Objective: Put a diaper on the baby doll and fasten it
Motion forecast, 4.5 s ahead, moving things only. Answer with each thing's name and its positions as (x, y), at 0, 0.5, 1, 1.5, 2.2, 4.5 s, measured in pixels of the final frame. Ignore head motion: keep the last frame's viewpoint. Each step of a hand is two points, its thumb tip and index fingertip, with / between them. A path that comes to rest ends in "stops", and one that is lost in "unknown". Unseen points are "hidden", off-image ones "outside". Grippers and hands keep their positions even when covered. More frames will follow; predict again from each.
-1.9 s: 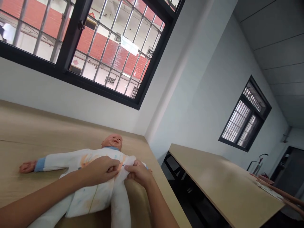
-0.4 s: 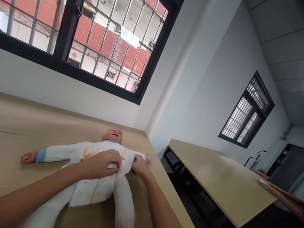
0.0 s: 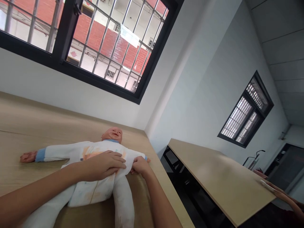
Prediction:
white printed disposable diaper: (98, 181) (98, 181) (99, 181) (99, 182) (99, 182) (96, 168)
left hand: (118, 167)/(126, 170) (118, 166)/(128, 160) (118, 160)/(124, 150) (120, 161)/(124, 151) (120, 163)/(117, 162) (123, 165)/(124, 165)

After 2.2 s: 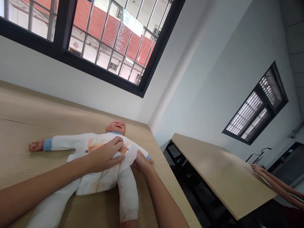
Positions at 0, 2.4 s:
white printed disposable diaper: (105, 172) (102, 159)
left hand: (124, 155)/(121, 154) (127, 157)/(128, 157)

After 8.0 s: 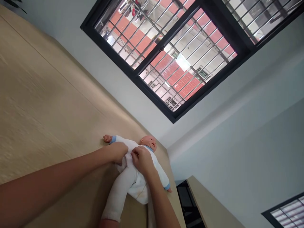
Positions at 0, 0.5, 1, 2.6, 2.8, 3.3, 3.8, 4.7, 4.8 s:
right hand: (134, 154)/(132, 155) (128, 161)/(126, 168) (127, 161)/(124, 167) (136, 169)/(142, 156) (136, 170)/(142, 158) (148, 165)/(150, 169) (158, 166)/(161, 170) (151, 166)/(153, 177) (152, 166)/(153, 177)

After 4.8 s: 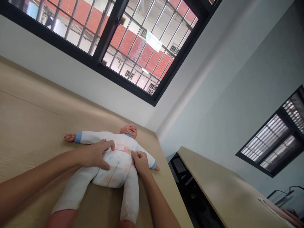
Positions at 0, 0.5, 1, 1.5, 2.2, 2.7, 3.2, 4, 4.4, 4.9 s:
left hand: (107, 166)/(111, 152) (103, 154)/(109, 152) (104, 151)/(108, 153) (107, 151)/(109, 156) unknown
right hand: (132, 151)/(136, 160) (131, 168)/(135, 164) (133, 168)/(135, 164) (132, 163)/(128, 160) (132, 159)/(134, 157) (131, 157)/(135, 158) (134, 158)/(131, 159) (133, 166)/(129, 169) (133, 168)/(124, 170) (131, 158)/(132, 163)

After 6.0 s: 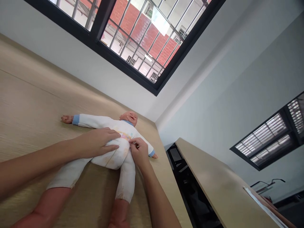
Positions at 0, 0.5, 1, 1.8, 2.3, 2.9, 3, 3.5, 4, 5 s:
left hand: (119, 147)/(121, 142) (118, 145)/(117, 144) (117, 142)/(119, 140) (113, 136)/(111, 139) unknown
right hand: (133, 144)/(128, 142) (131, 145)/(125, 143) (132, 145)/(128, 144) (133, 147)/(128, 145) (132, 145)/(125, 137) (133, 144)/(127, 139) (133, 144)/(127, 140) (133, 144)/(127, 140) (133, 144)/(128, 140) (129, 141)/(130, 142)

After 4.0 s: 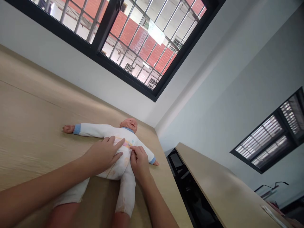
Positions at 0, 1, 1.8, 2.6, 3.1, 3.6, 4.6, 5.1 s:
left hand: (120, 150)/(123, 141) (120, 151)/(122, 140) (116, 144)/(102, 152) (114, 144)/(99, 154) (93, 138)/(84, 141) (109, 139)/(108, 142) (113, 146)/(114, 133) (116, 150)/(119, 141)
right hand: (134, 152)/(129, 148) (130, 149)/(131, 150) (131, 150)/(131, 151) (143, 159)/(145, 161) (138, 150)/(138, 151) (136, 149)/(138, 147) (133, 151)/(133, 152) (133, 151)/(133, 147)

